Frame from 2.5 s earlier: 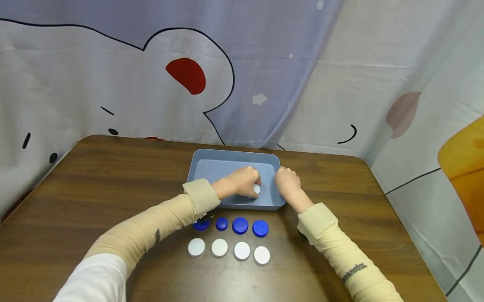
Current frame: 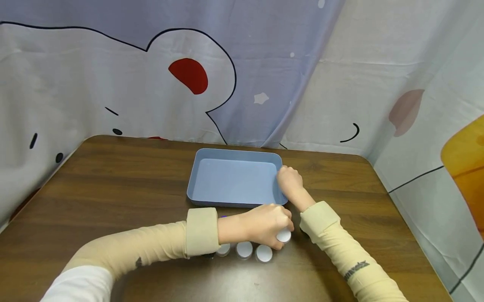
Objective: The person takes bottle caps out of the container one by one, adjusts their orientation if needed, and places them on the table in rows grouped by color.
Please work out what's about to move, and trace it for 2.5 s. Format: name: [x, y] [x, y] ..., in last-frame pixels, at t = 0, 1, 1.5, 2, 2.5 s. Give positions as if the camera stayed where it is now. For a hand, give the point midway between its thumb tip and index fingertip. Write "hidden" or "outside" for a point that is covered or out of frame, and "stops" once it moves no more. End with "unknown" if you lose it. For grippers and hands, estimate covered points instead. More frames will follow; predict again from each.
white bottle cap: [284, 235] [289, 257] [288, 259] stops
left hand: [281, 236] [286, 257] [285, 260] [287, 255] [282, 218]

